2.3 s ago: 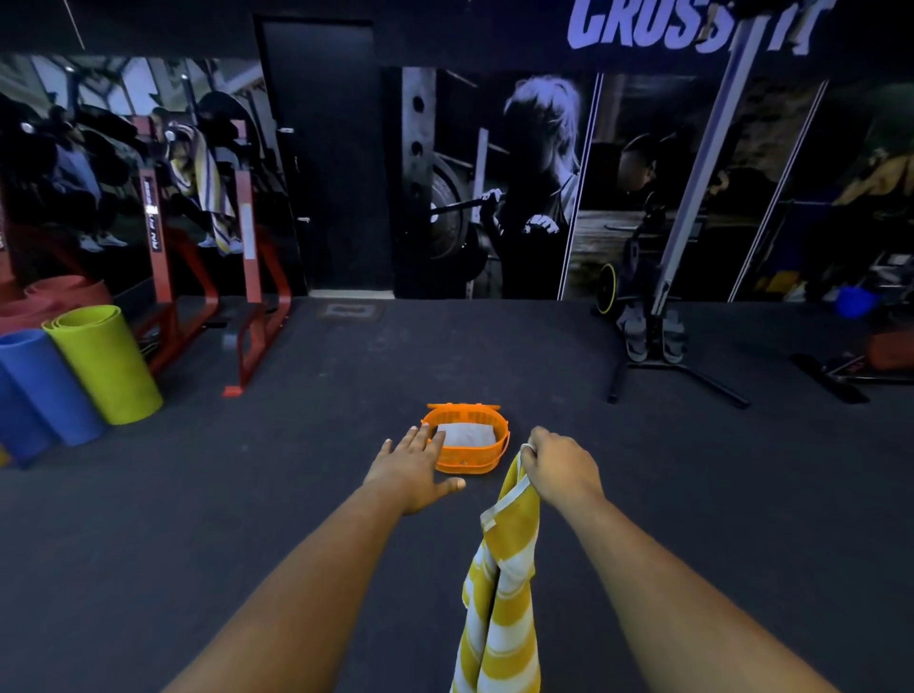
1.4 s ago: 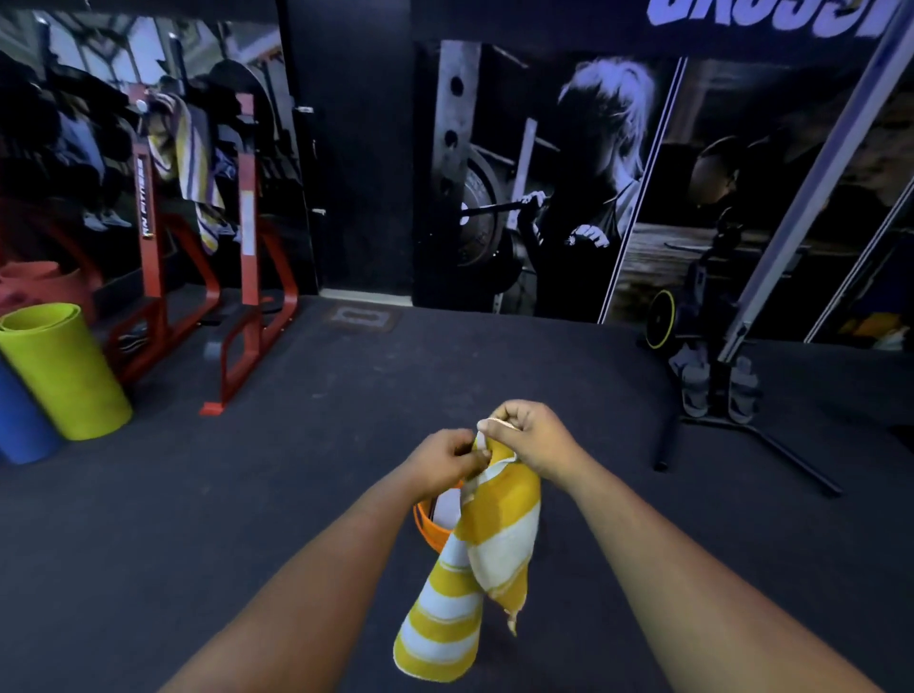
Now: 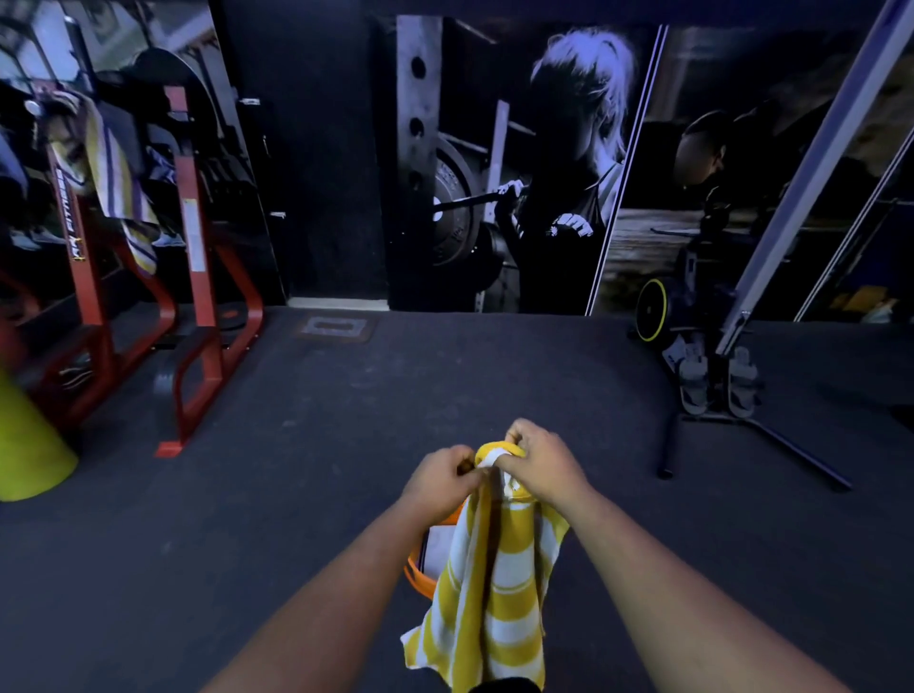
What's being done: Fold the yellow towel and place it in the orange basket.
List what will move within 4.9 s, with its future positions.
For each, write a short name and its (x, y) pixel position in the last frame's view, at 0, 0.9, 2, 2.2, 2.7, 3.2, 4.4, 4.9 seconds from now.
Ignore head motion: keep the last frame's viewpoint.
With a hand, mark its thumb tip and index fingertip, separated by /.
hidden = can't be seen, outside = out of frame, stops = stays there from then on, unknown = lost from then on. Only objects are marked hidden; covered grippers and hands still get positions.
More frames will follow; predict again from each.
yellow and white striped towel: (493, 572) (492, 554) (485, 563) (475, 551) (476, 557) (469, 546) (488, 571) (480, 569)
left hand: (479, 472)/(472, 477) (437, 441)/(446, 448) (466, 482)/(461, 483) (430, 463)/(433, 467) (395, 456)/(400, 465) (437, 461)/(428, 469) (462, 484)/(471, 486) (456, 481)/(461, 484)
right hand: (498, 464)/(514, 454) (505, 438)/(518, 456) (498, 480)/(510, 477) (545, 503)/(545, 497) (555, 528)/(579, 536) (535, 498)/(526, 482) (477, 470)/(482, 471) (470, 477)/(490, 486)

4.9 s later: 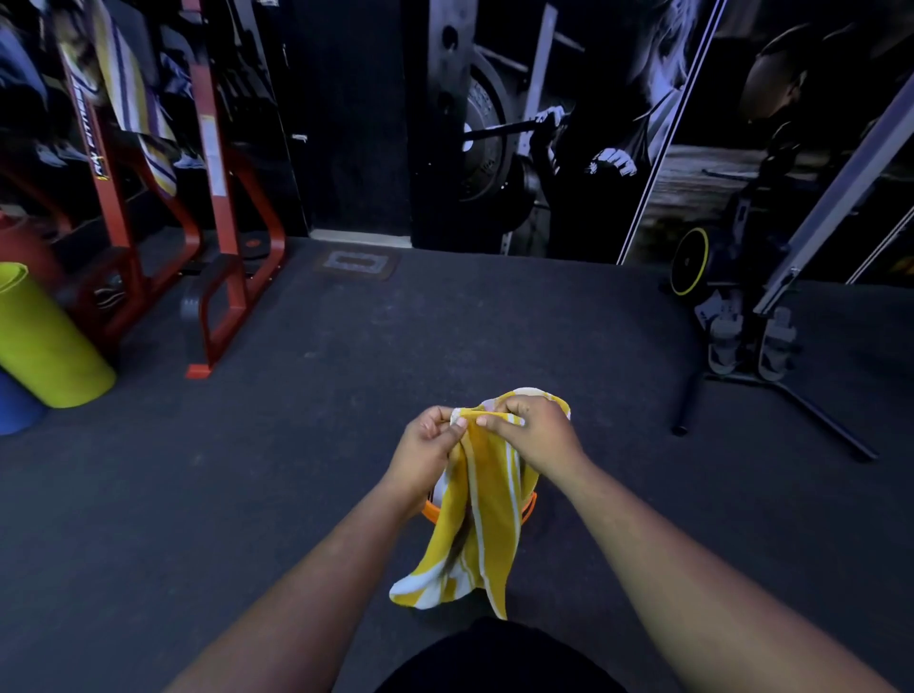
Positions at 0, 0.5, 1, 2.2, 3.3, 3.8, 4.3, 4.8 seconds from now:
yellow and white striped towel: (481, 507) (424, 480) (444, 433) (510, 465) (489, 414) (512, 405) (474, 445) (485, 481)
left hand: (464, 421)/(469, 424) (370, 370)/(380, 374) (435, 327)/(447, 332) (435, 351)/(438, 348) (443, 332)/(433, 325) (431, 337)/(446, 334) (448, 403)/(447, 394) (439, 435)/(434, 419)
right hand: (478, 419)/(498, 429) (578, 429)/(589, 433) (515, 446)/(532, 436) (589, 332)/(597, 347) (577, 327)/(572, 330) (636, 291)/(600, 297) (592, 331)/(576, 334) (540, 378)/(531, 377)

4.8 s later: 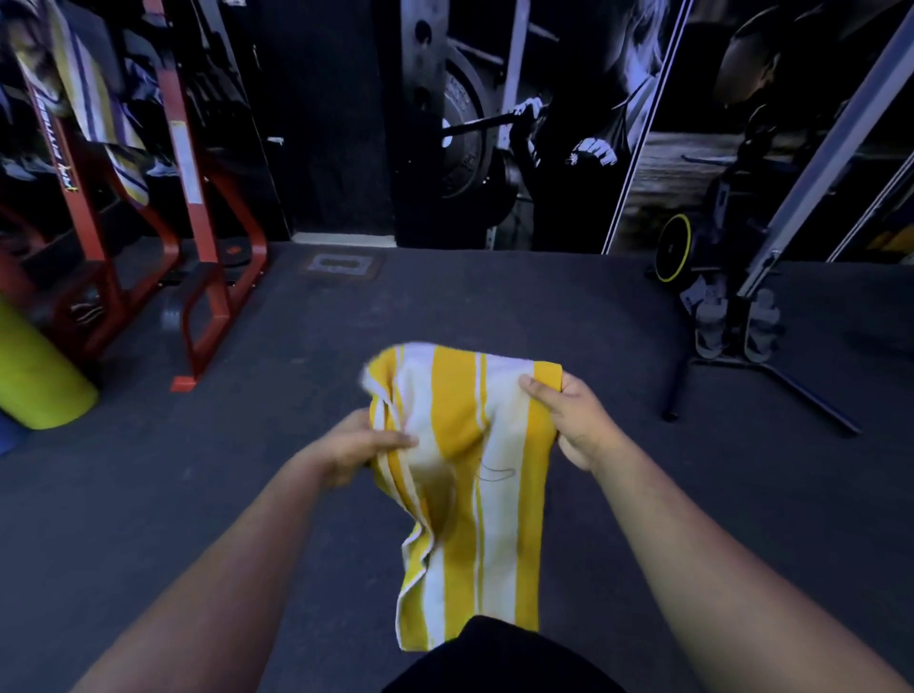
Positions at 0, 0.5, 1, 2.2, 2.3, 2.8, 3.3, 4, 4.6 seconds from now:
yellow and white striped towel: (471, 486) (466, 489) (467, 447) (466, 434) (467, 433) (454, 448) (473, 397) (464, 453) (461, 431)
left hand: (422, 442)/(417, 425) (360, 400)/(351, 411) (400, 392)/(400, 397) (380, 350)/(357, 329) (378, 362)/(366, 335) (369, 377)/(360, 367) (367, 287)/(361, 287) (373, 378)/(371, 384) (373, 367)/(353, 340)
right hand: (522, 377)/(514, 377) (535, 392)/(525, 395) (555, 381)/(549, 386) (556, 377)/(572, 362) (561, 375)/(583, 353) (562, 369)/(561, 356) (552, 360)/(559, 342) (562, 368)/(573, 367) (563, 388)/(589, 355)

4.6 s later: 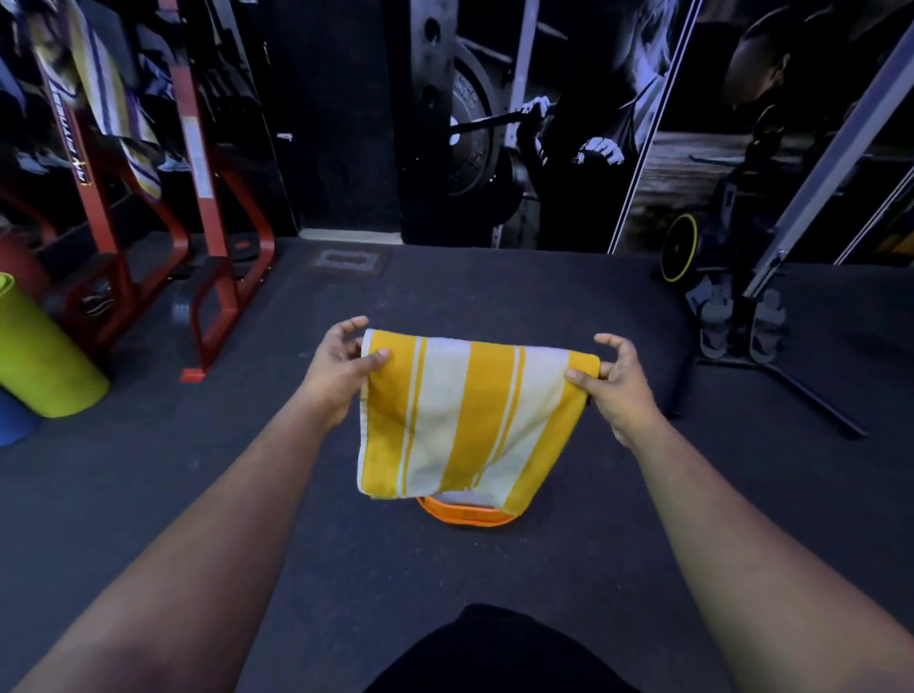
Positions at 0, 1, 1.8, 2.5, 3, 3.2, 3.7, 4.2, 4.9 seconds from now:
yellow and white striped towel: (468, 417) (469, 398) (446, 378) (464, 412) (489, 422) (485, 440) (473, 481) stops
left hand: (384, 353)/(365, 328) (382, 340)/(374, 335) (357, 305)/(368, 320) (388, 358)/(389, 363) (438, 395)/(436, 406) (440, 417)/(438, 423) (434, 457)/(433, 460) (436, 457)/(427, 450) (470, 490)/(458, 469)
right hand: (568, 376)/(594, 346) (573, 352)/(571, 346) (532, 349)/(528, 342) (539, 374)/(542, 371) (536, 403)/(544, 405) (527, 427)/(535, 429) (508, 468)/(518, 462) (506, 470)/(520, 460) (472, 487)/(485, 469)

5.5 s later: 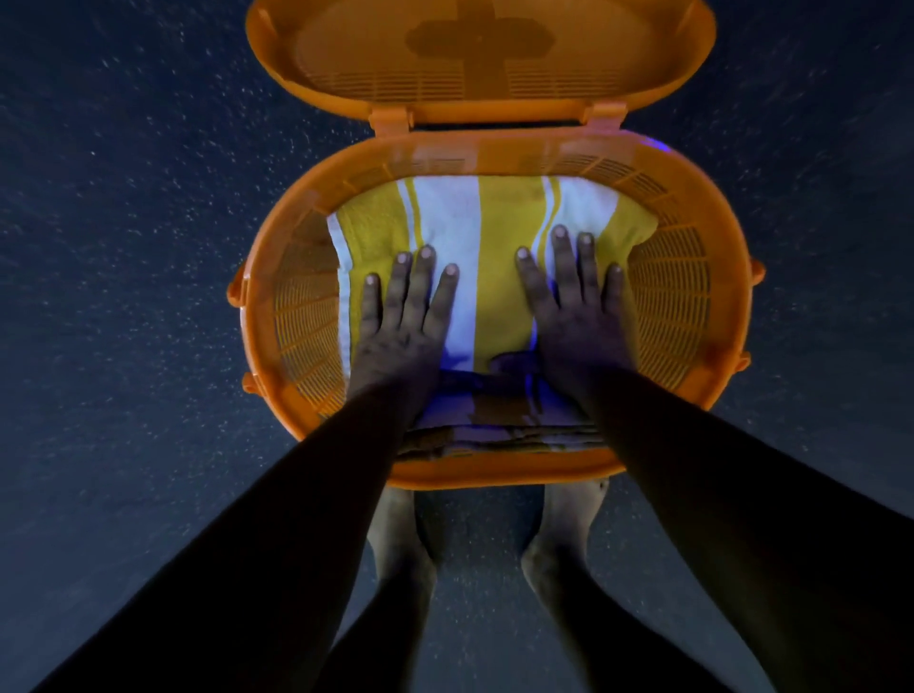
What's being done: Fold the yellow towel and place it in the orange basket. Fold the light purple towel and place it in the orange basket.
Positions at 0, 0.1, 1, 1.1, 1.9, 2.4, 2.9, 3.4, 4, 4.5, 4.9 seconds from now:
yellow and white striped towel: (486, 312) (486, 323) (488, 317) (489, 316) (491, 321) (469, 336) stops
left hand: (446, 334)/(439, 263) (455, 367)/(436, 268) (472, 320)/(423, 223) (473, 310)/(422, 221) (472, 326)/(423, 235) unknown
right hand: (493, 365)/(531, 257) (493, 370)/(533, 254) (490, 315)/(531, 219) (483, 311)/(523, 220) (491, 313)/(527, 224) unknown

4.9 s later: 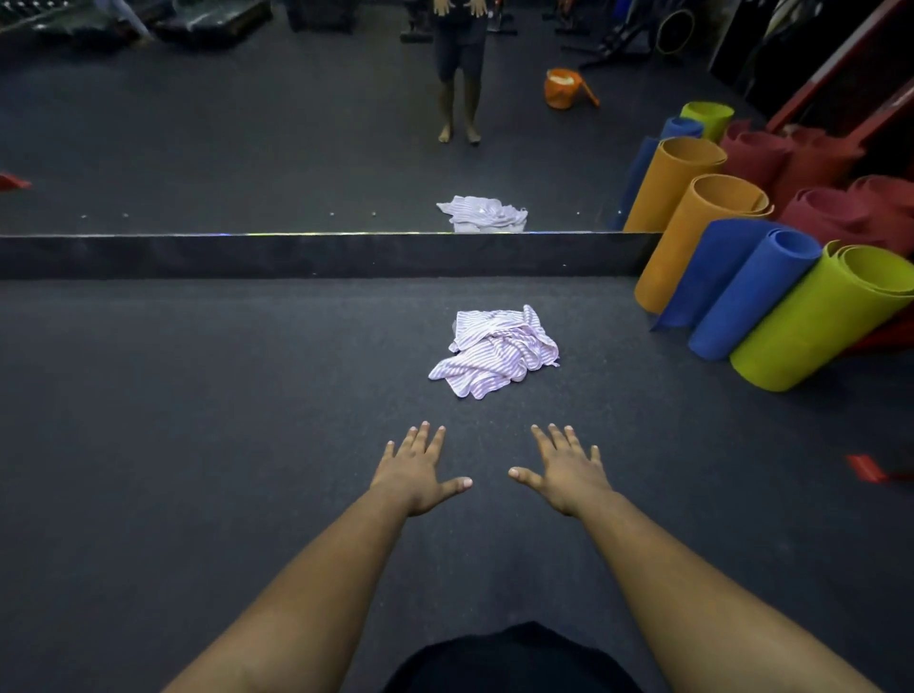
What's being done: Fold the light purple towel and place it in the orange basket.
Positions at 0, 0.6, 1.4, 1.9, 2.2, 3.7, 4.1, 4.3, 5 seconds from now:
light purple striped towel: (496, 350) (496, 350) (496, 350) (494, 343) (493, 341) (510, 326) (500, 465) (495, 552) outside
left hand: (471, 476)/(438, 422) (475, 311)/(452, 289) (459, 299)/(446, 295) (461, 341)/(451, 336) (463, 336)/(453, 331) (522, 278)/(557, 267) (538, 414)/(601, 412) (564, 497)/(644, 506) outside
right hand: (510, 465)/(538, 422) (505, 309)/(525, 295) (477, 302)/(490, 300) (498, 336)/(499, 328) (495, 334)/(500, 336) (554, 327)/(555, 349) (563, 503)/(554, 527) (580, 617)/(562, 644) outside

